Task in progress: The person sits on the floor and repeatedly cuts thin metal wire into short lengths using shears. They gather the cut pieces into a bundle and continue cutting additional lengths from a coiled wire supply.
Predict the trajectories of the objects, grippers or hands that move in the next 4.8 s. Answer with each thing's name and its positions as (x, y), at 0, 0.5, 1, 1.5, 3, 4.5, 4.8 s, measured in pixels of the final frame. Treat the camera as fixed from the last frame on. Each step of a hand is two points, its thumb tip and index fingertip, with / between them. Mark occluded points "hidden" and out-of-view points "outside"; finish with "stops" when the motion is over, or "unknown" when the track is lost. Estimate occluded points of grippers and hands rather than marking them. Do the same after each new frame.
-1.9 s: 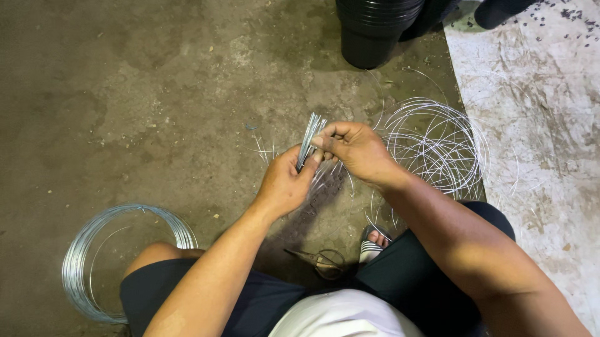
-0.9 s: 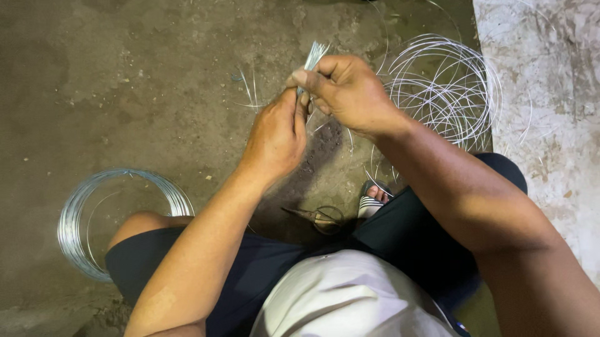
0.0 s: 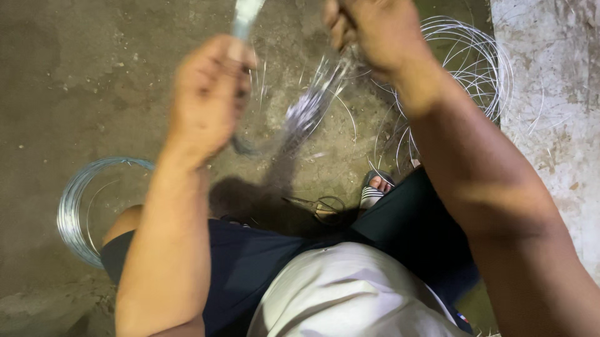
bundle of cut wire lengths: (239, 94) (164, 82) (156, 76) (159, 78) (219, 33) (282, 71) (280, 68)
curved wire strand: hidden (391, 35) (397, 34) (393, 47) (278, 25) hidden hidden
left hand: (241, 51)/(255, 70) (122, 10)/(153, 42) (104, 10)/(135, 35) (114, 14)/(139, 28) (224, 42)/(243, 44) (281, 81)/(290, 91) (282, 79)/(289, 91)
right hand: outside/(336, 16) (348, 73)/(358, 69) (336, 88)/(333, 81) (336, 101)/(340, 93) (302, 66)/(297, 65) (297, 133)/(305, 136) (292, 147)/(303, 150)

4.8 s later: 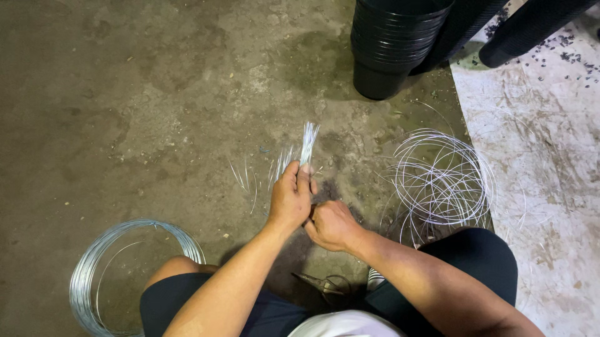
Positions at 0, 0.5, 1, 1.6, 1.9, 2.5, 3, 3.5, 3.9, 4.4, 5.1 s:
bundle of cut wire lengths: (306, 159) (318, 163) (334, 170) (363, 174) (318, 198) (312, 193) (308, 192) (305, 177) (325, 157) (357, 184) (354, 189)
curved wire strand: hidden hidden hidden hidden hidden hidden (422, 264) (418, 198) (425, 165) (370, 199) (365, 193)
left hand: (307, 167)/(311, 177) (315, 174)/(318, 182) (324, 183)/(336, 190) (350, 183)/(352, 198) (323, 165)/(325, 178) (311, 153)/(313, 167) (309, 155)/(311, 167) (310, 154)/(313, 167) (322, 166)/(324, 176) (347, 190)/(352, 183) (348, 197)/(350, 205)
right hand: (309, 222)/(318, 225) (336, 185)/(328, 177) (331, 167)/(328, 172) (373, 164)/(366, 171) (415, 171)/(413, 179) (407, 235)/(426, 236) (395, 240)/(412, 235) (414, 203)/(413, 208) (450, 167)/(443, 186) (393, 200)/(390, 221) (379, 185)/(384, 207)

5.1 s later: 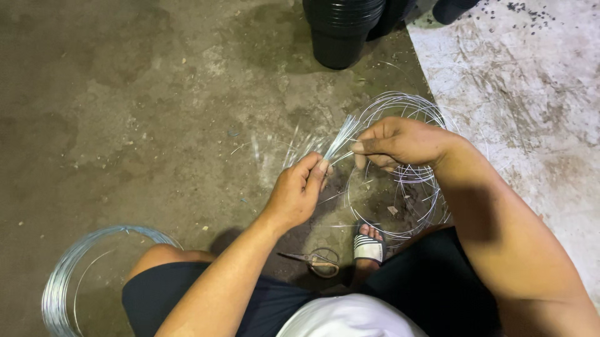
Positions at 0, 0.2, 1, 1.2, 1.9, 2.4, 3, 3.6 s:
bundle of cut wire lengths: (330, 154) (322, 151) (298, 137) (296, 138) (333, 157) stops
curved wire strand: (341, 157) (347, 139) (310, 115) (309, 118) hidden hidden hidden hidden
left hand: (325, 163)/(327, 172) (319, 160)/(323, 169) (297, 145)/(306, 156) (298, 146)/(306, 155) (325, 166)/(336, 174) (329, 168)/(336, 183) stops
right hand: (354, 148)/(361, 169) (376, 113)/(375, 133) (307, 192)/(307, 197) (313, 193)/(310, 189) (328, 150)/(325, 157) (347, 144)/(341, 139) (351, 139)/(363, 108) (358, 130)/(372, 102)

